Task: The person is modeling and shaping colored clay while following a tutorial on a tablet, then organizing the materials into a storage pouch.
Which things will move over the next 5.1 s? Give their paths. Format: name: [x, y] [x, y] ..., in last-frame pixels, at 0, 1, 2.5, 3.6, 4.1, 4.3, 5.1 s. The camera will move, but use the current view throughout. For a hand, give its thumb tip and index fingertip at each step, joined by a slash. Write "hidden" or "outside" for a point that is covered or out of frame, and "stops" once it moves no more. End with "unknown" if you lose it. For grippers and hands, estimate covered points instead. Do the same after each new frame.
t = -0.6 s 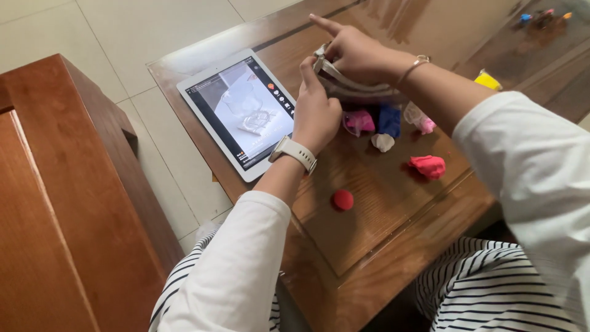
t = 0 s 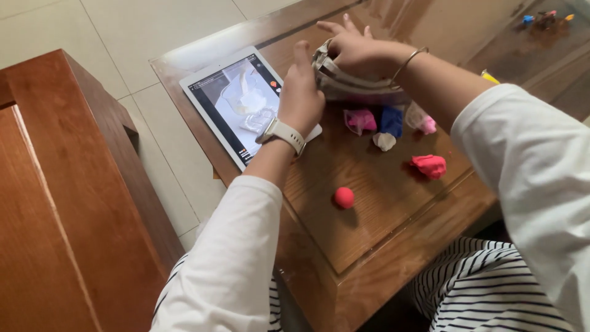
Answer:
translucent zippered pencil pouch: [360, 83] [371, 84] [380, 72] [378, 78] stops
clear plastic ruler: hidden hidden hidden [472, 147] [397, 203] [392, 201] [387, 197]
red clay ball: [344, 197] [344, 197] [344, 197] hidden hidden [354, 205] [367, 189]
left hand: [304, 91]/[310, 49] [330, 59]/[318, 72] [336, 57]/[338, 49] [365, 244]/[382, 229] [370, 216]/[378, 188] [353, 226]/[370, 195] [304, 130]/[314, 125]
right hand: [337, 66]/[344, 74] [319, 65]/[320, 74] outside [481, 176]/[465, 157] [411, 214]/[410, 205] [399, 231]/[409, 207] [402, 235]/[397, 201]

